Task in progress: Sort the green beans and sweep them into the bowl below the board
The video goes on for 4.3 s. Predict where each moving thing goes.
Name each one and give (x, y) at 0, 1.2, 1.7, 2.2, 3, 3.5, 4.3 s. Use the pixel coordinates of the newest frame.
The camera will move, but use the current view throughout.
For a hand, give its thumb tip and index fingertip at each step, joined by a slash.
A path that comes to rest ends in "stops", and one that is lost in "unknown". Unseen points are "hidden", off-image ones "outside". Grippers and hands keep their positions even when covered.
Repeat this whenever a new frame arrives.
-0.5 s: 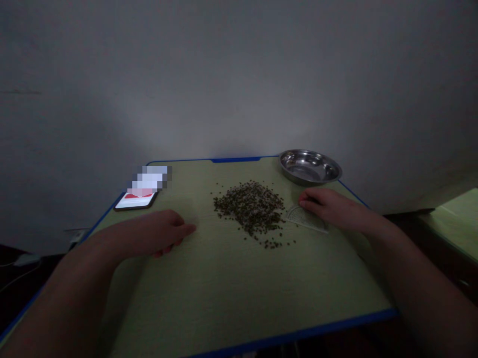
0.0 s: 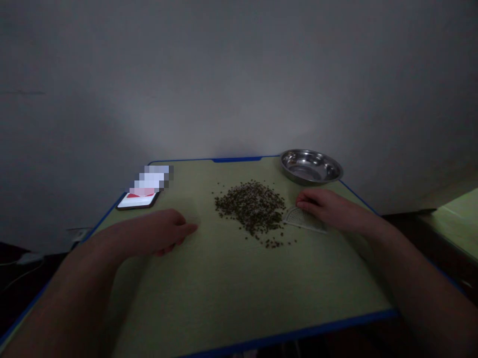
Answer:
clear plastic protractor: (305, 219) (304, 220) (300, 224) (302, 230) (323, 249) (319, 246) (311, 247)
right hand: (297, 204)/(302, 211) (295, 207)/(298, 214) (289, 210)/(291, 217) (290, 216)/(292, 222) (316, 229)/(319, 239) (319, 232)/(322, 241) (311, 232)/(313, 240)

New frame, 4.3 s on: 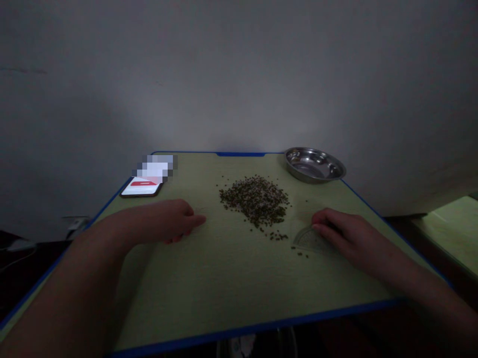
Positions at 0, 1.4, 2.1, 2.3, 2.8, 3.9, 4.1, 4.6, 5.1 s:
clear plastic protractor: (314, 240) (302, 233) (317, 213) (323, 221) (321, 204) (298, 198) (299, 199) (297, 203) (302, 210)
right hand: (315, 226)/(315, 233) (309, 222)/(308, 226) (327, 207)/(325, 211) (330, 213)/(328, 217) (329, 200)/(327, 202) (312, 196)/(302, 197) (313, 198)/(303, 198) (312, 202)/(301, 202) (317, 209)/(306, 211)

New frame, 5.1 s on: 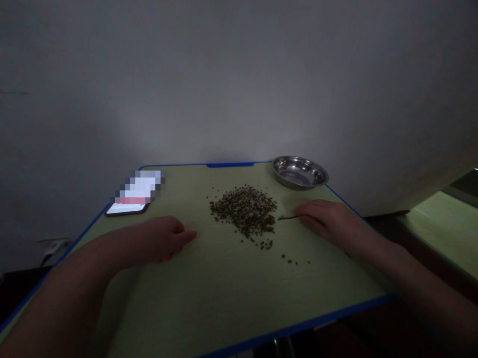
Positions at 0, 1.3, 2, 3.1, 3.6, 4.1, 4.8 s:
clear plastic protractor: (291, 218) (309, 239) (323, 223) (317, 254) (300, 266) (286, 275) (277, 275)
right hand: (304, 216)/(295, 218) (326, 237)/(312, 239) (323, 215)/(315, 216) (313, 240)/(307, 240) (297, 249)/(290, 250) (283, 257)/(276, 257) (273, 258)/(264, 258)

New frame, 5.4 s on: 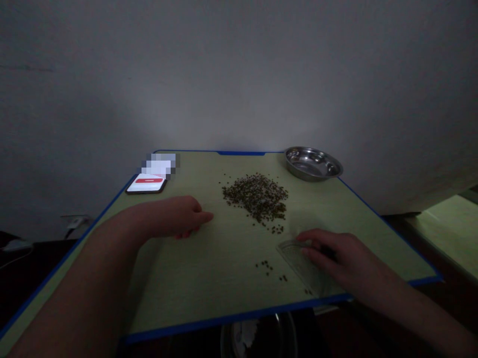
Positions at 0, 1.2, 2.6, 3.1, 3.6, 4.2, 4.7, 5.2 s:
clear plastic protractor: (303, 263) (268, 281) (268, 299) (310, 223) (311, 211) (279, 236) (253, 214) (251, 201)
pile of mixed beans: (256, 196) (256, 196) (256, 196) (256, 196) (256, 196) (256, 196) (252, 194) (246, 193)
left hand: (214, 217)/(192, 234) (217, 219)/(192, 236) (214, 221)/(194, 237) (215, 218)/(193, 237) (215, 216)/(193, 234) (208, 215)/(192, 233) (178, 202)/(180, 205) (178, 196)/(183, 201)
right hand: (303, 248)/(295, 245) (262, 264)/(253, 267) (259, 286)/(246, 289) (308, 212)/(311, 219) (320, 211)/(311, 212) (300, 237)/(285, 242) (273, 215)/(264, 218) (256, 196)/(257, 201)

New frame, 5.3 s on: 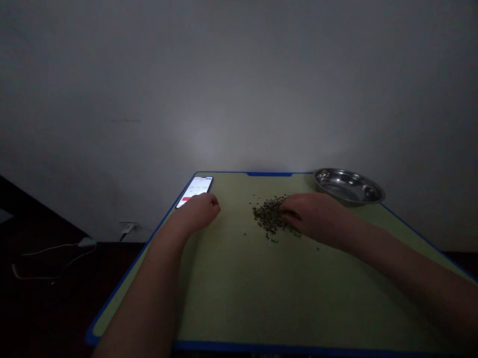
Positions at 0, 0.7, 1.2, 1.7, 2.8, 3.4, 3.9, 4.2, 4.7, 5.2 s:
clear plastic protractor: (281, 221) (240, 226) (272, 217) (288, 211) hidden (279, 175) (268, 184) (261, 190) (249, 199) (252, 220)
pile of mixed beans: (276, 214) (276, 214) (287, 221) (296, 217) (284, 216) stops
left hand: (216, 208)/(218, 212) (217, 193)/(217, 196) (219, 194)/(219, 198) (222, 197)/(221, 203) (222, 199)/(220, 204) (223, 200)/(220, 205) (222, 201)/(220, 207) (222, 200)/(218, 206) (220, 198)/(218, 204) (217, 193)/(215, 198)
right hand: (285, 214)/(286, 218) (238, 215)/(235, 210) (271, 204)/(269, 203) (286, 198)/(285, 197) unknown

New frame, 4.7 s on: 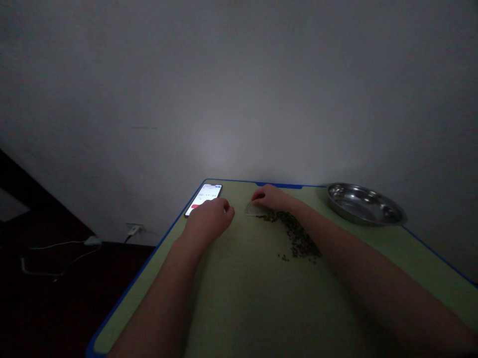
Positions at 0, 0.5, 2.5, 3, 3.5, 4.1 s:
clear plastic protractor: (258, 210) (262, 233) hidden (257, 210) (258, 221) (259, 199)
right hand: (250, 204)/(249, 199) (256, 225)/(252, 227) unknown

